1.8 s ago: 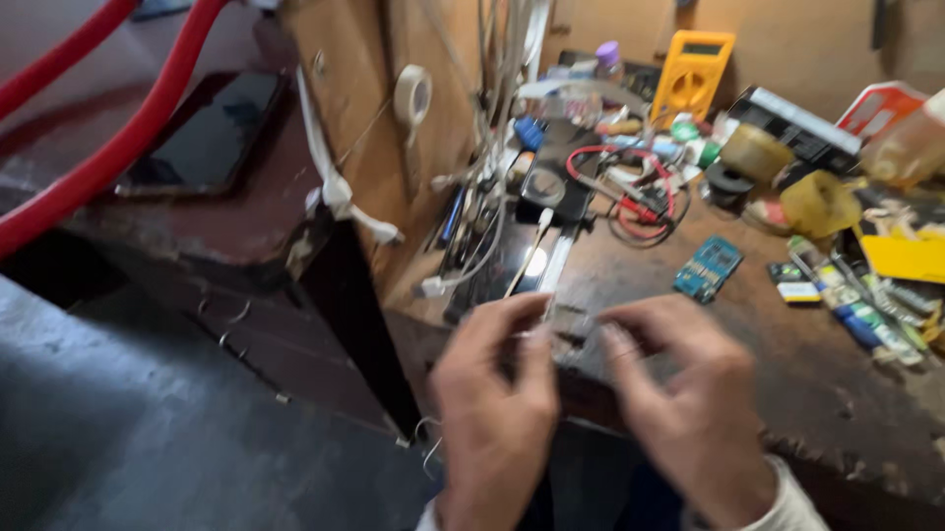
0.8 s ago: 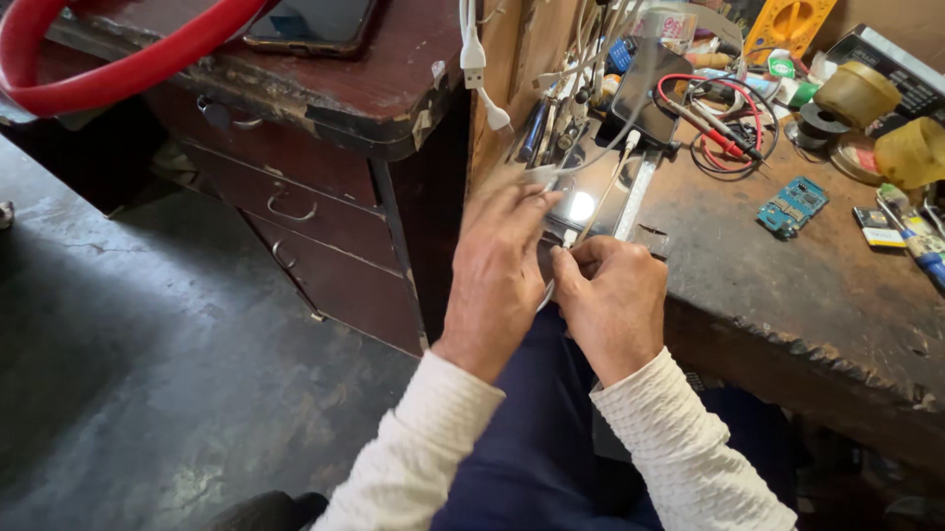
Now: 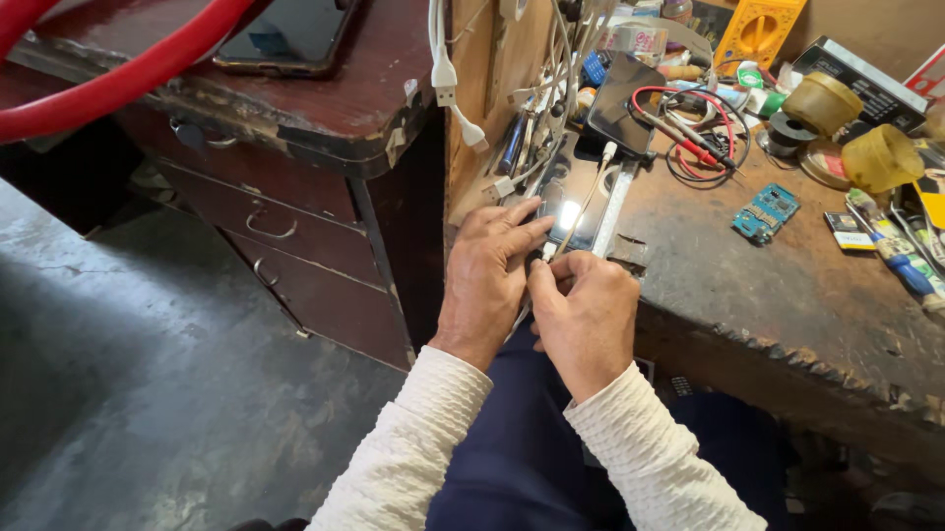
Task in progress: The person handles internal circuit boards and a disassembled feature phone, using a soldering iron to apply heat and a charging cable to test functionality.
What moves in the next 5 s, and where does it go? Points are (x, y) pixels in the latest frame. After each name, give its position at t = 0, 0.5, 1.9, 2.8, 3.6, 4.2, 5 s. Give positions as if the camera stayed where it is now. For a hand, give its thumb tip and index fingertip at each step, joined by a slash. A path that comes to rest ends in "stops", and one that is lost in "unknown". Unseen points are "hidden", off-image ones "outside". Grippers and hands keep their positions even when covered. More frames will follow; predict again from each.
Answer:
blue circuit board: (766, 214) (766, 214) (766, 214) (766, 214) (766, 214) (796, 216) (769, 205)
white charging cable: (521, 317) (511, 329) (514, 327) (582, 320) (760, 273) (741, 289) (709, 314)
left hand: (535, 251)/(548, 217) (521, 251)/(542, 214) (529, 241)/(548, 208) (541, 252)/(546, 208) (766, 218)/(749, 201) (779, 221)/(746, 208) (776, 208)/(772, 194)
right hand: (535, 260)/(537, 281) (535, 264)/(535, 287) (540, 264)/(538, 285) (648, 271)/(629, 283) (839, 225)/(826, 240) (841, 232)/(835, 229) (849, 222)/(829, 243)

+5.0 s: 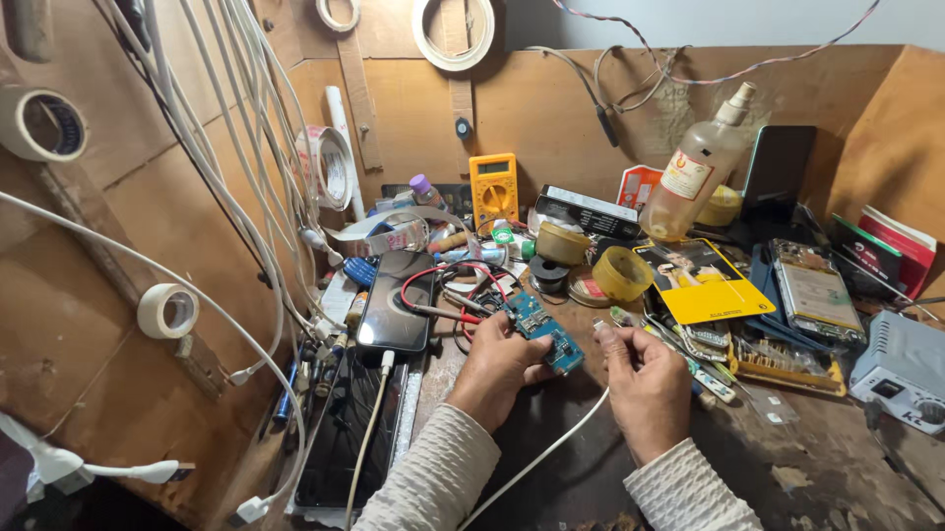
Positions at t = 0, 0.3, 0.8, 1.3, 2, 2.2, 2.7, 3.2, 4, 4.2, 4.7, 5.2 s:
white charging cable: (543, 454) (550, 453) (553, 448) (557, 448) (556, 454) (563, 459) (561, 454) (554, 458) (552, 467) (552, 468) (546, 472) (542, 468)
left hand: (548, 334)/(543, 321) (552, 333)/(555, 318) (548, 342)/(550, 313) (525, 310)/(528, 301) (534, 310)/(535, 308) (547, 331)/(540, 307) (546, 336)/(541, 300) (545, 334)/(544, 319) (544, 336)/(550, 317) (545, 339)/(549, 318) stops
right hand: (602, 330)/(602, 348) (600, 329)/(599, 343) (607, 329)/(605, 343) (616, 326)/(607, 340) (605, 329)/(599, 338) (598, 325)/(595, 340) (591, 340)/(591, 342) (576, 355)/(582, 347) (572, 362)/(579, 349) stops

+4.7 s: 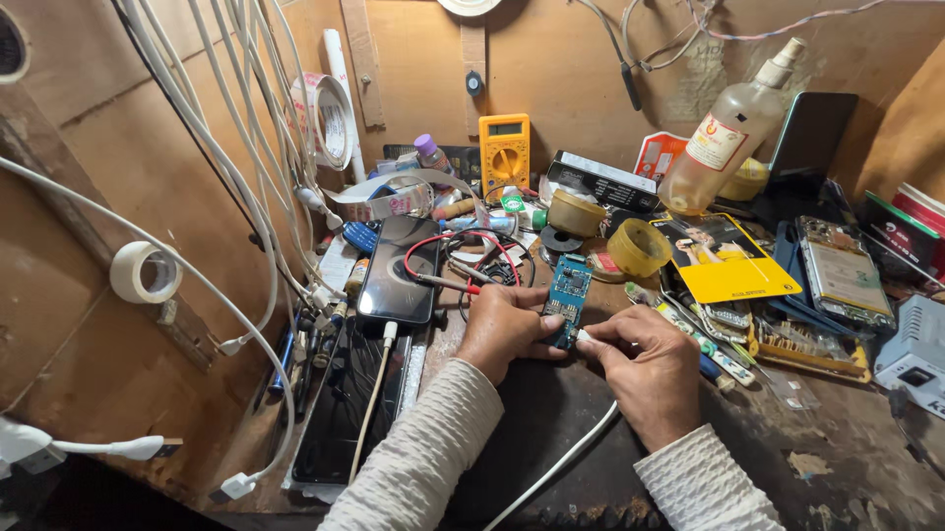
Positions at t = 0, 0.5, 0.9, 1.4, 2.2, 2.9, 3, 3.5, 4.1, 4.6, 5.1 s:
blue circuit board: (567, 301) (564, 302) (563, 305) (541, 329) stops
white charging cable: (567, 457) (567, 451) (564, 450) (558, 453) (562, 456) (583, 403) stops
red multimeter probe: (450, 285) (450, 285) (450, 285) (450, 285) (459, 286) (464, 287) (454, 288) (480, 299) (524, 294) (542, 268) (528, 291)
black multimeter probe: (472, 273) (472, 273) (472, 273) (472, 273) (472, 273) (494, 306) (486, 297) (491, 283) (496, 279) (501, 290) (505, 298)
left hand: (559, 316)/(563, 293) (558, 317)/(557, 294) (560, 317)/(561, 308) (471, 299)/(475, 277) (463, 274)/(461, 265) (463, 255)/(459, 249) (460, 266)/(439, 242) (479, 271)/(481, 271) (511, 295)/(513, 289) (492, 253)/(478, 232) (496, 173)/(507, 174)
right hand: (584, 342)/(589, 330) (583, 340)/(592, 332) (584, 340)/(591, 335) (582, 356)/(590, 344) (584, 356)/(591, 334) (539, 310)/(541, 302) (512, 308)/(523, 294) (510, 295)/(516, 298) (520, 324)/(522, 318) (548, 300)/(562, 292) (563, 281)/(576, 263)

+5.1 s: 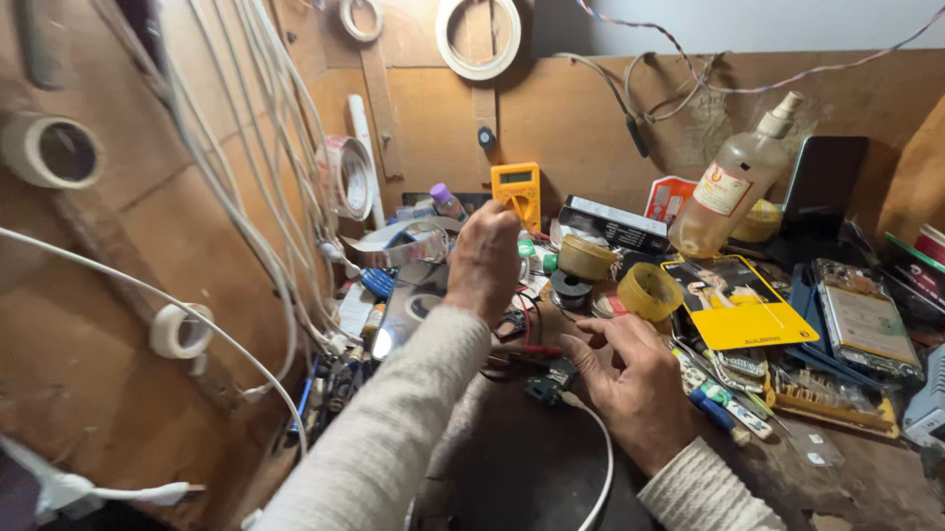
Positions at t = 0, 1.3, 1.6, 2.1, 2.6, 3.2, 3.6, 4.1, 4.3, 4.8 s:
blue circuit board: (549, 383) (549, 383) (549, 383) (549, 383) (549, 383) (549, 383) (558, 389) (572, 399) (558, 407) (559, 407)
white charging cable: (608, 465) (608, 465) (608, 465) (608, 465) (608, 465) (608, 465) (608, 465) outside outside outside
red multimeter probe: (529, 350) (529, 350) (529, 350) (543, 350) (509, 357) (494, 345) (490, 363) (496, 361) (490, 361) (504, 370)
black multimeter probe: (509, 363) hidden hidden hidden (521, 368) (503, 345) (517, 350) (497, 358) (497, 343) (516, 361)
left hand: (503, 233)/(514, 233) (524, 200)/(521, 212) (518, 213)/(509, 212) (510, 319)/(512, 294) (499, 364)/(504, 356) (496, 360)/(508, 359) (515, 345)/(519, 364) (495, 340)/(503, 357) (511, 355)/(514, 361) (530, 372)/(528, 378)
right hand: (567, 347)/(581, 327) (572, 350)/(586, 352) (575, 347)/(586, 351) (576, 353)/(586, 347) (531, 358)/(537, 344) (518, 381)/(519, 375) (532, 407)/(527, 385) (586, 452)/(597, 442) (595, 454)/(591, 436) (604, 441)/(608, 410)

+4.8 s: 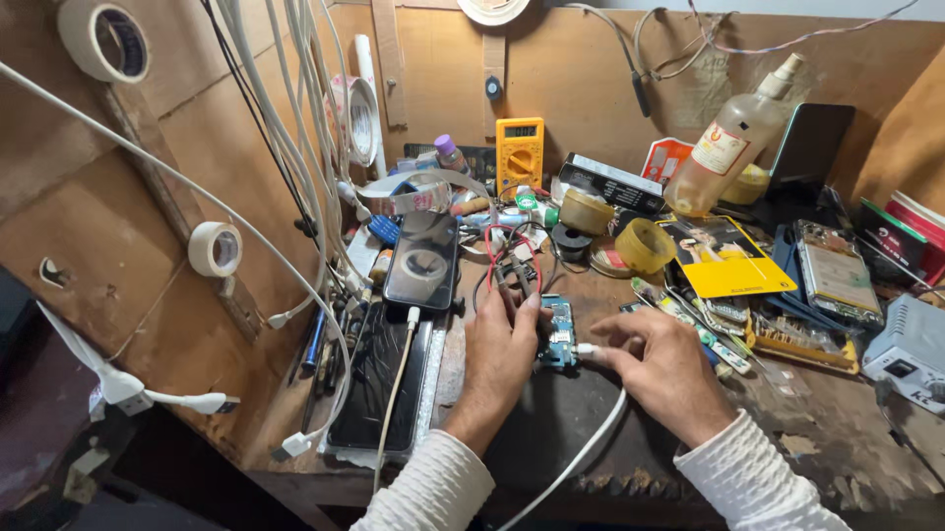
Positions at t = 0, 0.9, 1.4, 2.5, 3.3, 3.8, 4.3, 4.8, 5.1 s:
white charging cable: (582, 451) (591, 394) stops
red multimeter probe: (506, 299) (520, 299) (505, 305) (497, 270) (500, 295) stops
black multimeter probe: (523, 283) (532, 278) (589, 274) (612, 300) (609, 296) (510, 128) (560, 225) (612, 278) (609, 280)
left hand: (533, 296)/(530, 303) (534, 312)/(536, 299) (529, 305)/(531, 304) (508, 283)/(522, 272) (523, 305)/(517, 300) (531, 307)/(520, 293) (528, 306)/(516, 298) stops
right hand: (596, 354)/(600, 329) (529, 290)/(525, 292) (574, 305)/(593, 296) (580, 320)/(574, 318) (579, 316)/(573, 314) (497, 176)/(503, 166) (547, 253)/(545, 250) (583, 289)/(581, 285) (577, 295)/(576, 289)

